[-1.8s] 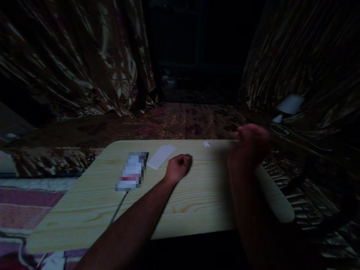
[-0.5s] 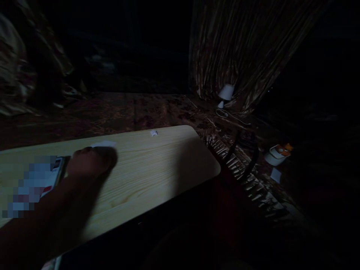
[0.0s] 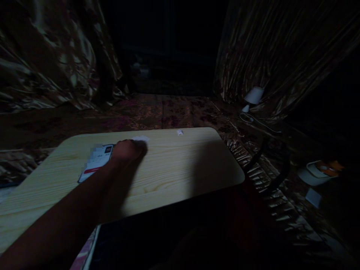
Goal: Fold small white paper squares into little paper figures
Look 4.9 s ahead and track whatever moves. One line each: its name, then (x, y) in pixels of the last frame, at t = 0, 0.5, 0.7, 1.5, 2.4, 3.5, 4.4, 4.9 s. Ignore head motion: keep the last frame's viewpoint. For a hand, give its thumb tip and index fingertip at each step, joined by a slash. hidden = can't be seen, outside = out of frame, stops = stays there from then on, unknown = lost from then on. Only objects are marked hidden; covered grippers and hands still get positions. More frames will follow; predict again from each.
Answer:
white paper square: (141, 140) (141, 140) (141, 140) (140, 141) (131, 136) (150, 141) (153, 144) (156, 145)
left hand: (143, 148)/(134, 151) (137, 147)/(131, 148) (137, 147)/(131, 149) (136, 148)/(130, 148) (126, 140)/(125, 141) (144, 141)/(140, 144) (147, 143)/(145, 142) (147, 143)/(147, 142)

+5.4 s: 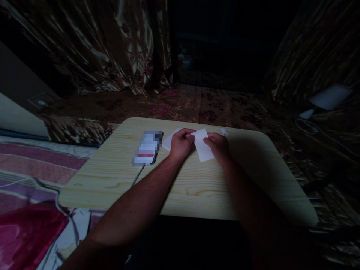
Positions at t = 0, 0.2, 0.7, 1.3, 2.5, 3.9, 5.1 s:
left hand: (195, 136)/(195, 133) (196, 137)/(196, 134) (194, 136)/(194, 133) (193, 134)/(194, 131) (201, 140)/(198, 141) (204, 141)/(202, 137) (203, 141)/(202, 137)

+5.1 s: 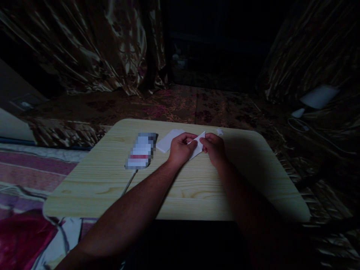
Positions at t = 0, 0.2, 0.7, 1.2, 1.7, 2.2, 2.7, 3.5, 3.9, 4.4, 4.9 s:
right hand: (201, 139)/(202, 141) (200, 139)/(202, 141) (201, 138)/(202, 141) (202, 137)/(202, 141) (202, 137)/(203, 141) (205, 135)/(205, 138) (207, 134)/(207, 136) (204, 137)/(204, 139) (204, 136)/(202, 138) (203, 137)/(206, 141) (207, 135)/(204, 138)

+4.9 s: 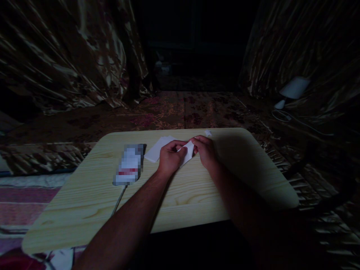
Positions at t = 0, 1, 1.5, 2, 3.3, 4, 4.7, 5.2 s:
left hand: (187, 148)/(186, 145) (185, 147)/(184, 143) (186, 147)/(184, 143) (184, 147)/(183, 143) (180, 146)/(178, 142) (187, 151)/(187, 146) (185, 148)/(184, 144) (189, 154)/(189, 148)
right hand: (192, 139)/(190, 143) (188, 142)/(190, 145) (189, 142)/(190, 146) (188, 143)/(189, 147) (184, 149)/(185, 148) (192, 142)/(193, 143) (189, 145)/(190, 146) (195, 140)/(196, 141)

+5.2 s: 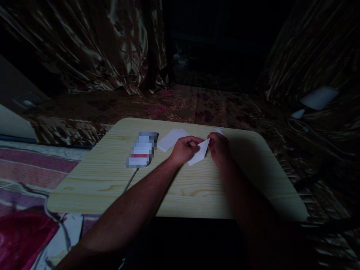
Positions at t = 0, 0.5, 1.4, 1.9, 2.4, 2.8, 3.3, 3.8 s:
white paper square: (200, 151) (196, 146) (194, 149) (195, 148) (195, 150) (195, 149) (193, 142) (193, 145)
left hand: (201, 148)/(202, 142) (197, 142)/(196, 137) (195, 142)/(195, 140) (196, 141)/(195, 137) (196, 141)/(195, 139) (195, 140)/(195, 138) (190, 136)/(191, 135) (191, 138)/(192, 134)
right hand: (209, 136)/(209, 136) (200, 141)/(201, 143) (202, 143)/(199, 142) (201, 142)/(199, 138) (201, 141)/(199, 140) (202, 142)/(200, 140) (200, 136)/(199, 139) (199, 141)/(199, 143)

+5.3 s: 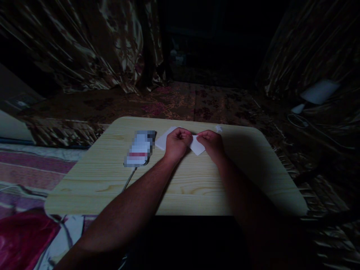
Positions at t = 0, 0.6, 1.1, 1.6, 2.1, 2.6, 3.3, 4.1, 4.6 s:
left hand: (193, 137)/(191, 135) (194, 138)/(192, 136) (195, 138)/(191, 136) (195, 138)/(192, 136) (196, 139)/(193, 135) (197, 138)/(193, 139) (195, 137)/(191, 136) (195, 136)/(191, 141) (196, 142)/(190, 146)

